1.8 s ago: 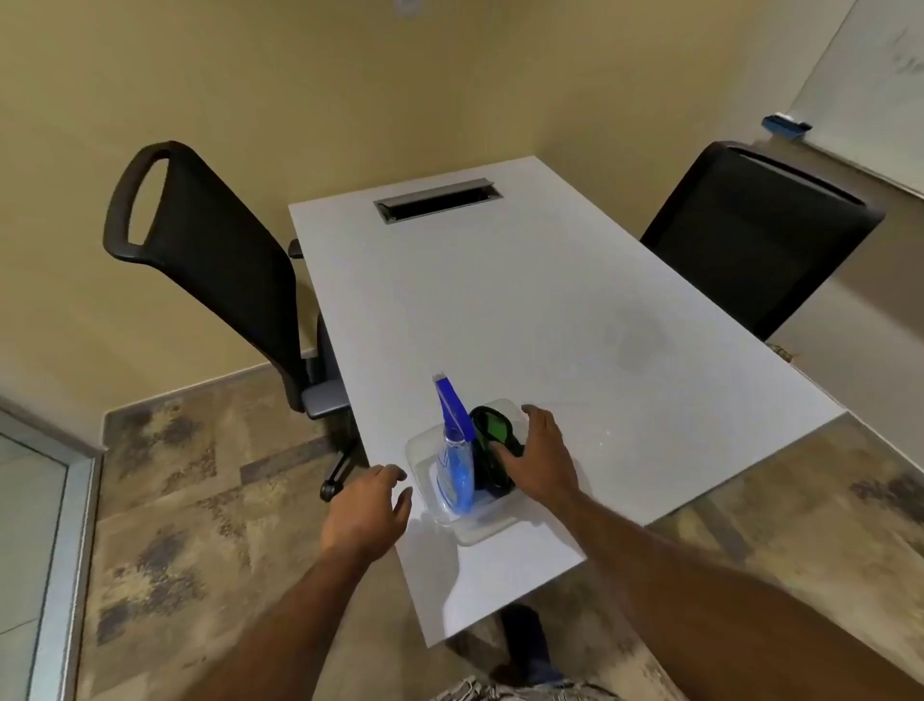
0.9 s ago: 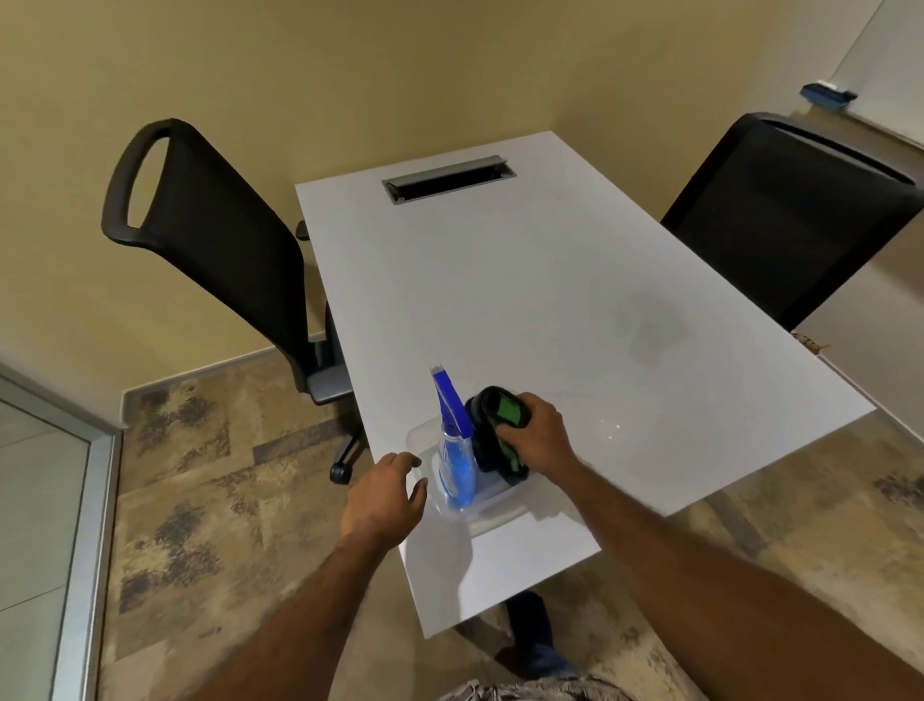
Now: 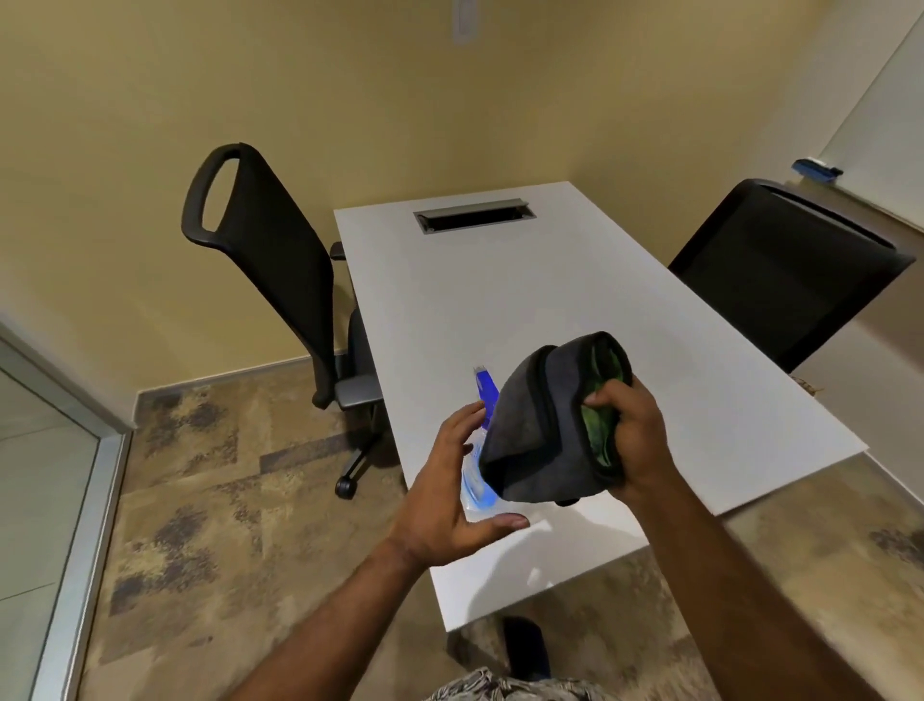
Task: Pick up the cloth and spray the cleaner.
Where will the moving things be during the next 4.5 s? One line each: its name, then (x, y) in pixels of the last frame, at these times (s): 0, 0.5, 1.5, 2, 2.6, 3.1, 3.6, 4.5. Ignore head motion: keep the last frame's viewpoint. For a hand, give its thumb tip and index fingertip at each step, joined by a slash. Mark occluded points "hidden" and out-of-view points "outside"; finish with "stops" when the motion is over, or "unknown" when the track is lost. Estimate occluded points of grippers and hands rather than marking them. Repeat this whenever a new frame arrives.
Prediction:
gray and green cloth: (553, 421) (446, 409) (340, 434) (367, 470) (351, 496) (344, 494) (331, 497) (293, 499)
left hand: (529, 510)/(492, 404) (447, 477)/(402, 389) (316, 439)/(332, 416) (299, 459)/(328, 464) (292, 480)/(310, 484) (286, 476)/(305, 483) (319, 493)/(334, 479) (273, 482)/(294, 472)
right hand: (585, 401)/(579, 386) (455, 389)/(440, 366) (334, 445)/(365, 381) (428, 437)/(432, 416) (466, 445)/(491, 422) (473, 447)/(496, 424) (425, 514)/(433, 493) (369, 501)/(372, 476)

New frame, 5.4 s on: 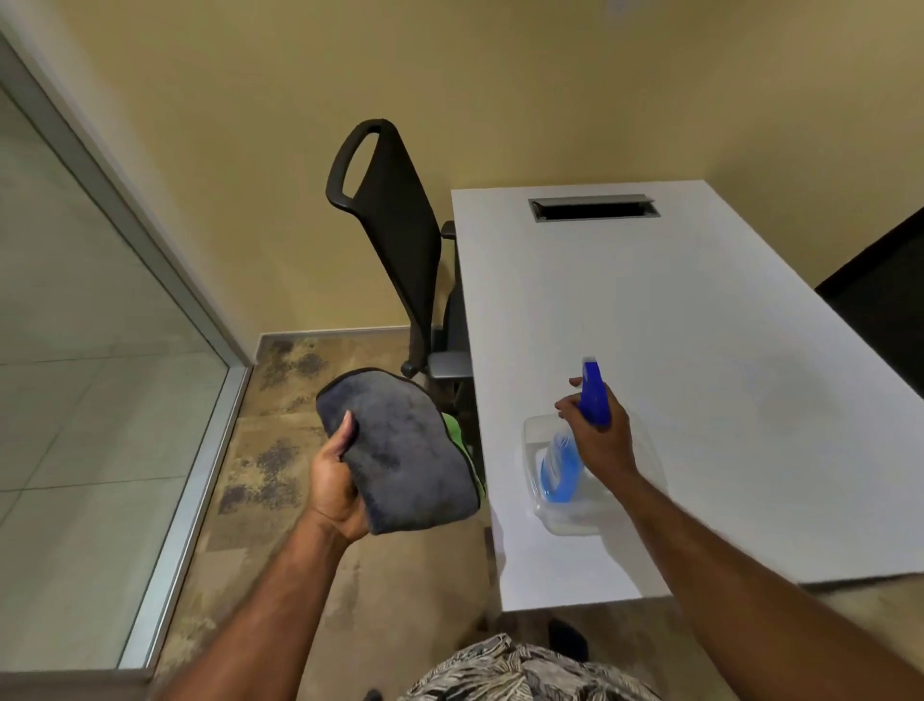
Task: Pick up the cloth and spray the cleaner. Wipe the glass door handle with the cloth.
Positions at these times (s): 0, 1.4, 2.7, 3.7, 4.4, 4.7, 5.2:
gray and green cloth: (400, 451) (325, 421) (373, 427) (372, 436) (240, 447) (128, 468) outside
blue spray bottle: (572, 441) (505, 502) (606, 406) (562, 440) (534, 439) (534, 439) hidden
left hand: (361, 413)/(409, 415) (272, 397)/(322, 390) (322, 398)/(365, 392) (323, 408)/(367, 401) (178, 421)/(220, 416) (54, 462)/(118, 444) outside
right hand: (564, 403)/(572, 387) (446, 467)/(452, 458) (600, 346)/(599, 342) (545, 419)/(584, 389) (329, 533)/(345, 520) (132, 539)/(162, 474) outside

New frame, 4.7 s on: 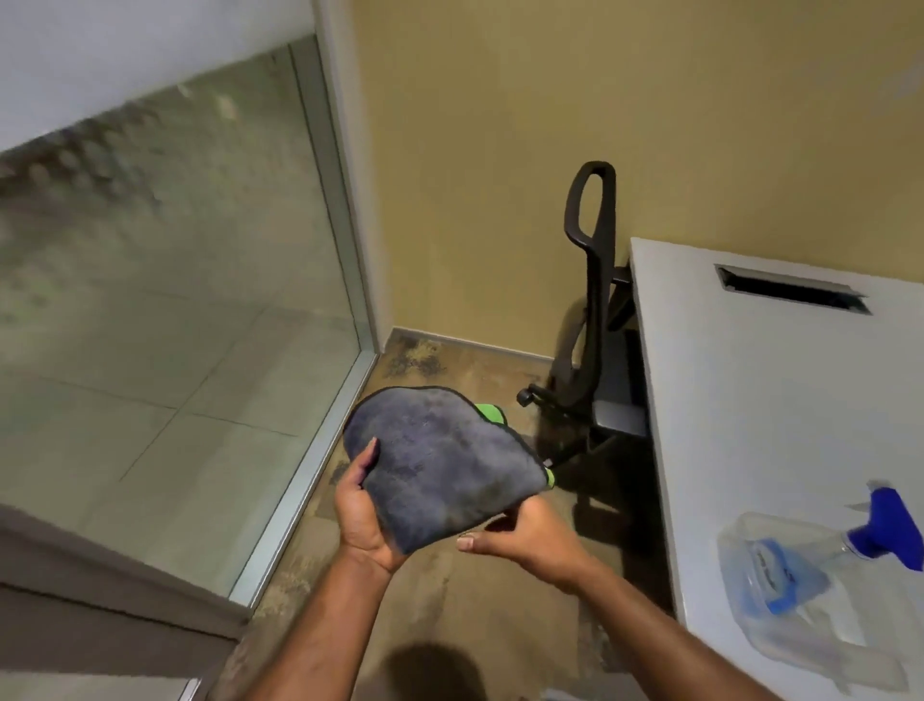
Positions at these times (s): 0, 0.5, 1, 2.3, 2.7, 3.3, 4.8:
gray and green cloth: (445, 464) (291, 471) (130, 521) outside outside outside outside
left hand: (386, 438)/(430, 436) (241, 482)/(267, 470) (25, 593)/(54, 610) outside unknown
right hand: (454, 539)/(469, 479) (309, 462)/(310, 429) (119, 474)/(122, 490) outside outside outside outside

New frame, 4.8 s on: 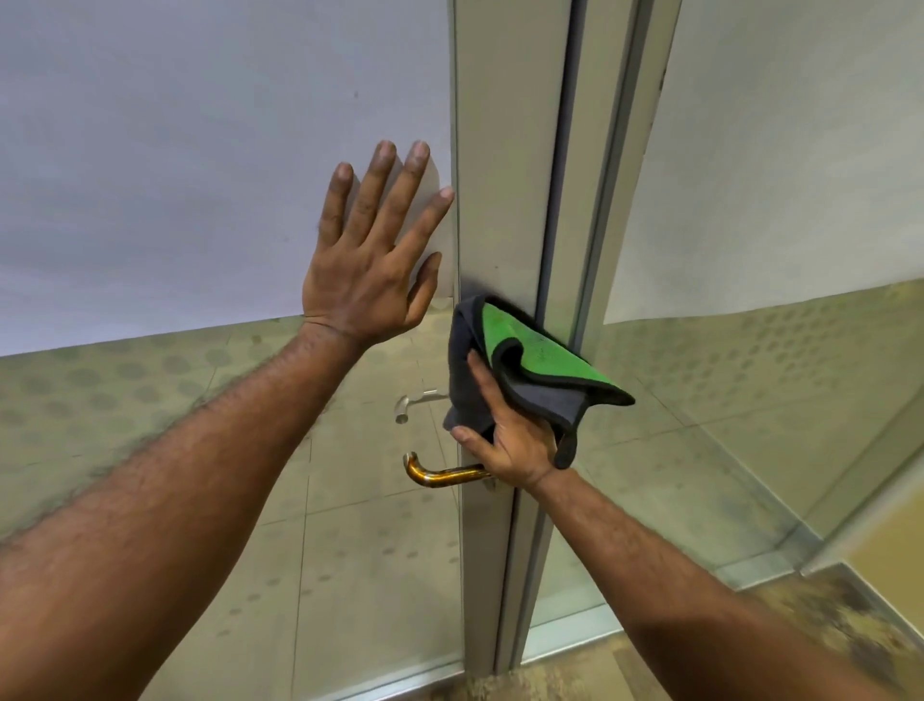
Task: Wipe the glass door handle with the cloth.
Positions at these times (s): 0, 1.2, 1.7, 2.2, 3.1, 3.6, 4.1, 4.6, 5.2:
gray and green cloth: (520, 376) (533, 385) (519, 399) (499, 395) (502, 375) (509, 366) (508, 382) (521, 389) (522, 386)
left hand: (428, 243)/(433, 171) (425, 239)/(430, 168) (425, 238)/(434, 167) (424, 237)/(432, 166) (428, 240)/(435, 168) (429, 253)/(436, 179) (427, 264)/(435, 193) stops
right hand: (455, 419)/(471, 347) (497, 399)/(503, 362) (497, 409)/(491, 384) (459, 414)/(473, 343) (469, 373)/(493, 301) (490, 364)/(499, 293) (489, 382)/(503, 311) (522, 390)/(508, 330) (515, 392)/(499, 329)

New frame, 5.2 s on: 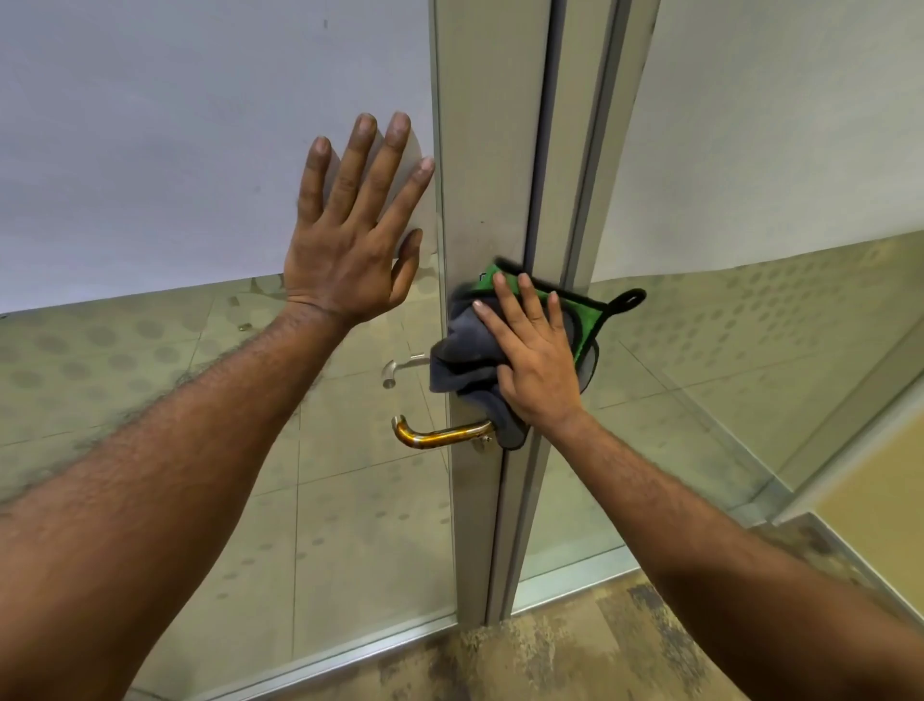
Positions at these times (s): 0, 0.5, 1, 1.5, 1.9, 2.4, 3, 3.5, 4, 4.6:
gray and green cloth: (510, 347) (519, 362) (528, 382) (512, 389) (556, 402) (555, 468) (466, 439) (460, 454) (458, 450) (455, 460)
right hand: (503, 354)/(486, 288) (528, 366)/(505, 303) (545, 385)/(511, 329) (502, 388)/(469, 350) (587, 387)/(599, 359) (602, 431)/(578, 420) (452, 429)/(490, 385) (462, 413)/(483, 370) (455, 407)/(479, 375) (446, 422)/(459, 391)

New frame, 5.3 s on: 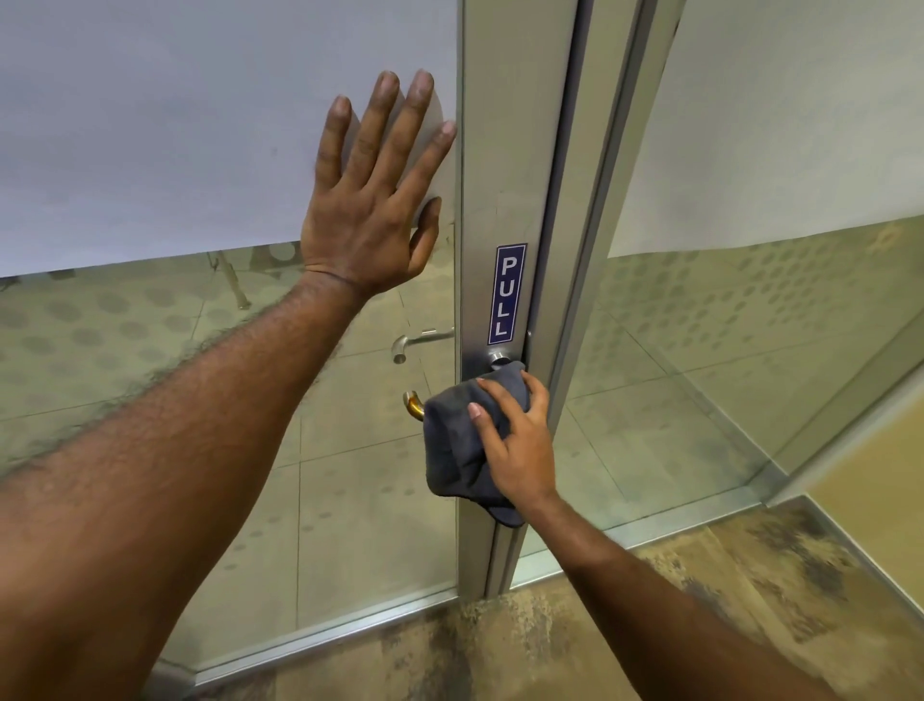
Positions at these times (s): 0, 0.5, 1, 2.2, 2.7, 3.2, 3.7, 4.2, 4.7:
gray and green cloth: (474, 438) (471, 443) (443, 434) (462, 437) (473, 459) (492, 407) (471, 430) (464, 421) (457, 421)
right hand: (474, 406)/(479, 381) (481, 404)/(488, 381) (520, 380)/(487, 378) (488, 378)/(481, 386) (477, 421)/(491, 413) (479, 395)/(521, 349) (382, 430)/(392, 384) (396, 417)/(439, 380) (410, 448)/(397, 402)

